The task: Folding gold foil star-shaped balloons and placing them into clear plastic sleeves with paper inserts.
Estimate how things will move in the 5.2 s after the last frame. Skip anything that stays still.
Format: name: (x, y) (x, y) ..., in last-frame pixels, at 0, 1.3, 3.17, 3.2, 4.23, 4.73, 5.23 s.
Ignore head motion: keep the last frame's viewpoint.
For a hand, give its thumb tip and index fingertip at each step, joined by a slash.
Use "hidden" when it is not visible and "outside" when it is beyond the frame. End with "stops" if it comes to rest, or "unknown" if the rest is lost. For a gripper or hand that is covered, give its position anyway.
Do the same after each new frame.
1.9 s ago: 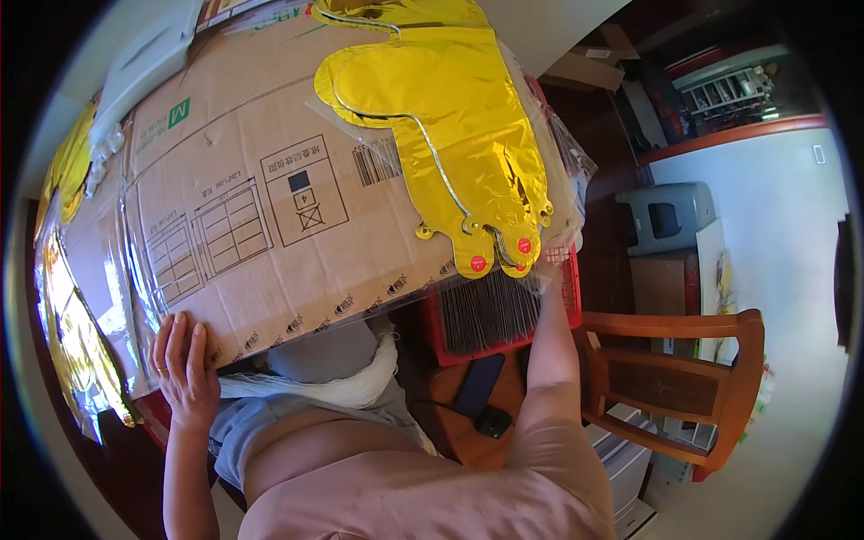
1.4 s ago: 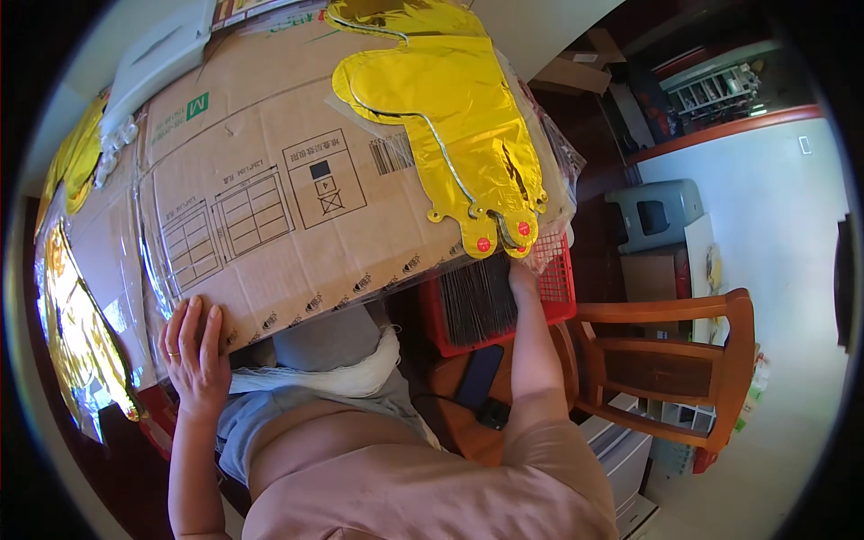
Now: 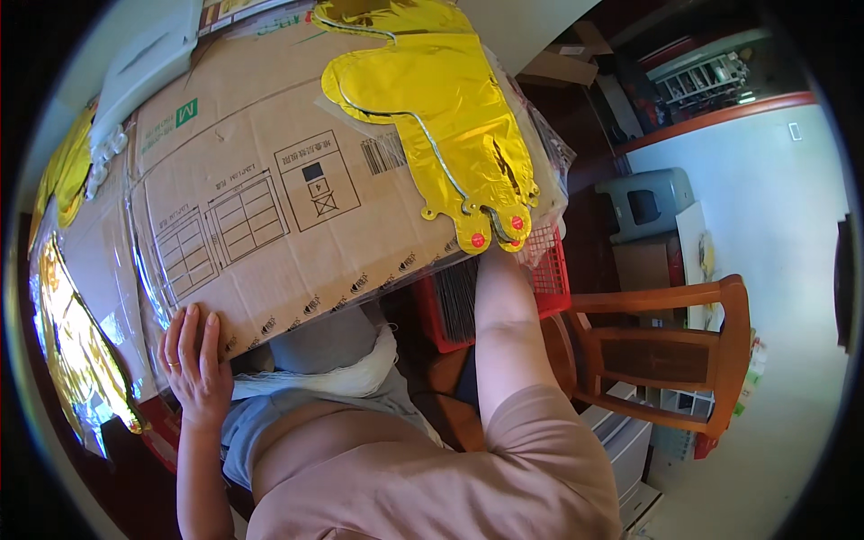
gold foil letter A balloon: (74, 331) (74, 331) (63, 357) (63, 354) (35, 328) hidden hidden
left hand: (205, 347)/(212, 315) (211, 344)/(216, 313) (136, 392)/(132, 394) (132, 390)/(131, 393) unknown
right hand: (469, 192)/(488, 189) (510, 261)/(528, 265) (132, 389)/(118, 385) (135, 390)/(122, 385) (109, 375)/(105, 355) (93, 329)/(76, 289) (57, 291)/(62, 276)

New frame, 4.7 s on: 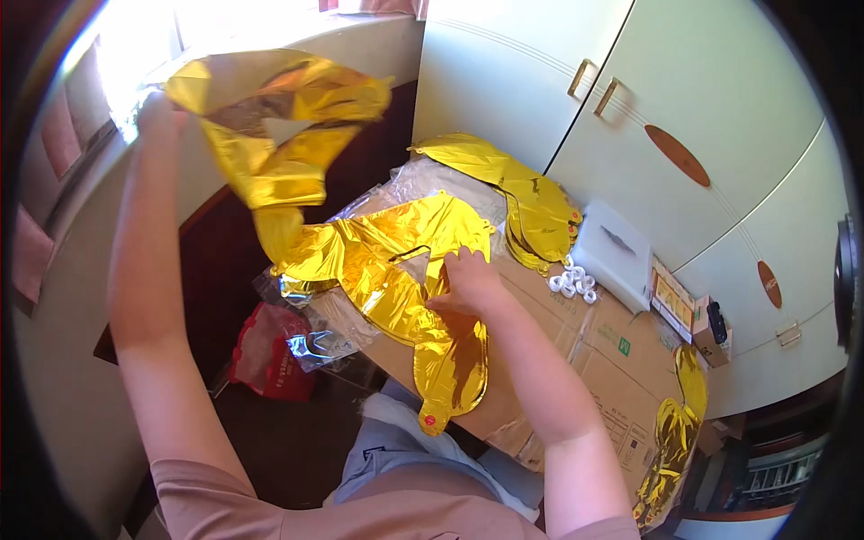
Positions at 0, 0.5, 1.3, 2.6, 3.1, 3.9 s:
gold foil letter A balloon: (277, 115) (513, 194) (559, 371) (579, 375) stops
left hand: (180, 69)/(196, 64) (475, 149)/(467, 157) (560, 489)/(571, 457) (564, 220)/(563, 213) (561, 218)/(555, 213) (556, 231)/(552, 229)
right hand: (432, 304)/(451, 265) (477, 266)/(472, 254) (609, 400)/(617, 384) (636, 348)/(639, 333) (614, 290)/(614, 282) (606, 307)/(606, 299)

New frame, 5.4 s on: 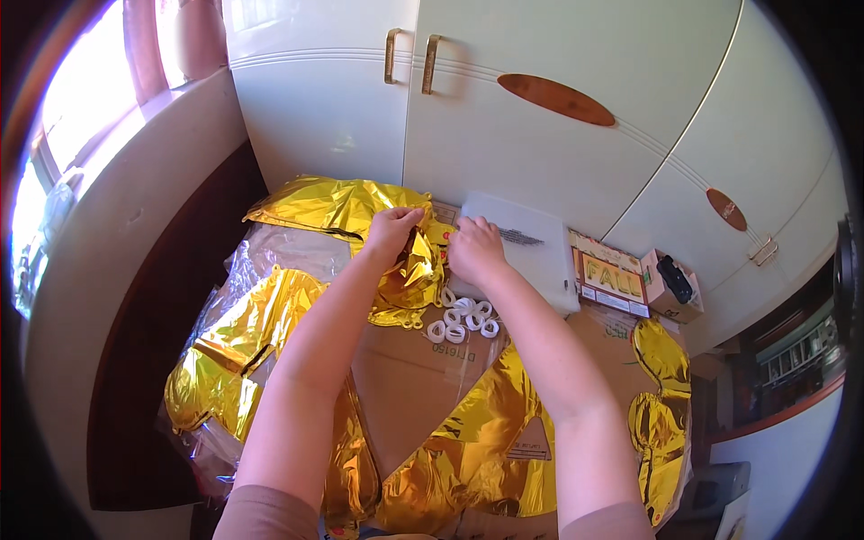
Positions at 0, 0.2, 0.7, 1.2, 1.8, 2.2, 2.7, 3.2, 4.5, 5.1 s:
gold foil letter L balloon: (365, 209) (365, 207) (166, 144) (202, 269) (686, 456) (576, 441) (532, 412) (531, 408) (541, 427) (507, 454)
left hand: (424, 210)/(424, 219) (407, 200)/(411, 207) (111, 123)/(127, 109) (87, 166)/(113, 157) outside/(438, 328) (534, 497)/(538, 486) (500, 463)/(488, 424) (484, 491)/(482, 461) (490, 510)/(490, 482) outside
right hand: (453, 247)/(454, 242) (433, 252)/(433, 247) (419, 266)/(424, 253) (322, 401)/(340, 291) (778, 406)/(775, 374) (648, 374)/(649, 365) (599, 339)/(598, 337) (590, 349)/(588, 347) (637, 370)/(644, 367) outside

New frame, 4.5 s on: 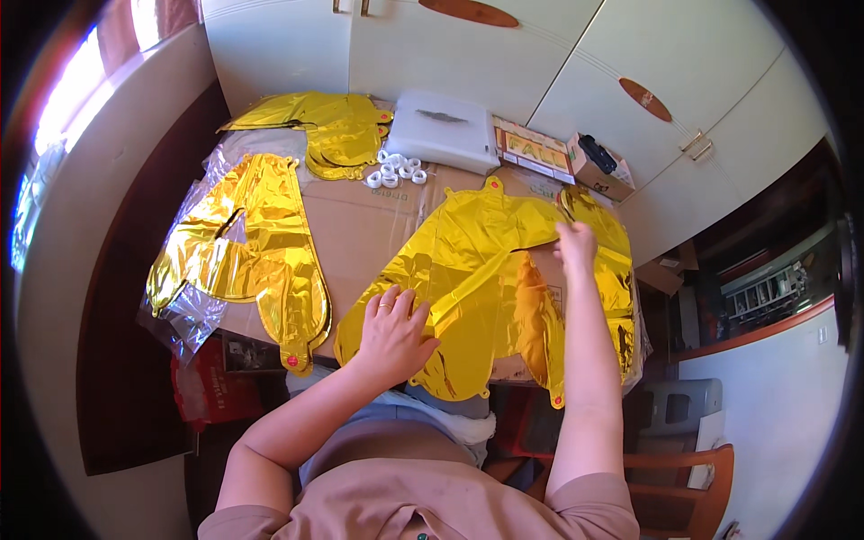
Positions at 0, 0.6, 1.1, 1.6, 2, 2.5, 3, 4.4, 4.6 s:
gold foil letter L balloon: (475, 270) (450, 301) stops
left hand: (435, 342)/(428, 305) (382, 383)/(390, 372) (335, 436)/(340, 431) stops
right hand: (563, 223)/(571, 224) (505, 474)/(510, 478) (508, 473)/(527, 483) (508, 478)/(537, 477) (509, 479)/(542, 477) (506, 481)/(532, 487) (508, 491)/(537, 494) (505, 480)/(522, 490) (505, 479)/(523, 490)

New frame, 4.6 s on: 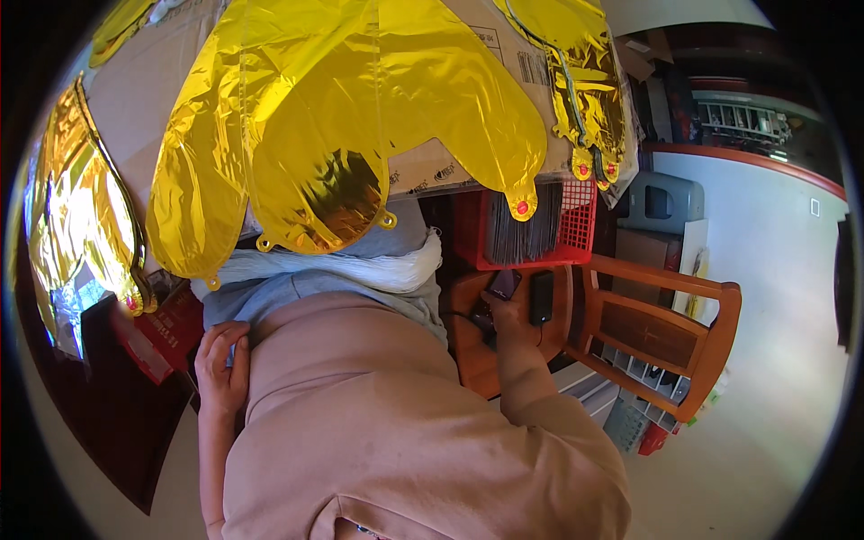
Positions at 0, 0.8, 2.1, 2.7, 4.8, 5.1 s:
gold foil letter A balloon: (220, 115) (220, 115) (220, 115) (220, 115) (394, 25) (418, 25)
gold foil letter L balloon: (319, 94) (319, 94) (319, 94) (319, 94) (319, 45) (334, 55)
right hand: (482, 293)/(504, 302) (484, 294)/(513, 301) (481, 314)/(505, 309) (455, 314)/(474, 322) outside outside

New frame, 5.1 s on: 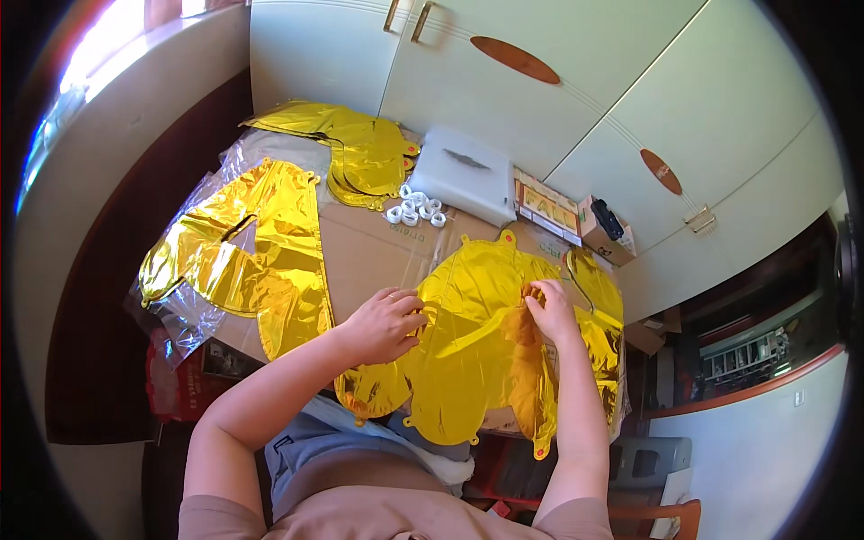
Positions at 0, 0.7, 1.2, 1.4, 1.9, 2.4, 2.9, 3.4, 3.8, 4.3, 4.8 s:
gold foil letter A balloon: (524, 337) (526, 337) (523, 335) (522, 335) (522, 333) (521, 330) (474, 308) stops
gold foil letter L balloon: (462, 321) (465, 323) (462, 319) (461, 319) (462, 318) (464, 319) (452, 346) stops
left hand: (415, 340)/(424, 320) (414, 338)/(423, 317) (414, 336)/(425, 317) (415, 335)/(424, 318) (429, 335)/(439, 315) (440, 343)/(451, 323) stops
right hand: (530, 298)/(536, 284) (531, 298)/(537, 285) (529, 295)/(534, 281) (528, 295)/(534, 282) (528, 296)/(534, 281) (527, 290)/(533, 273) (469, 255)/(469, 239) stops

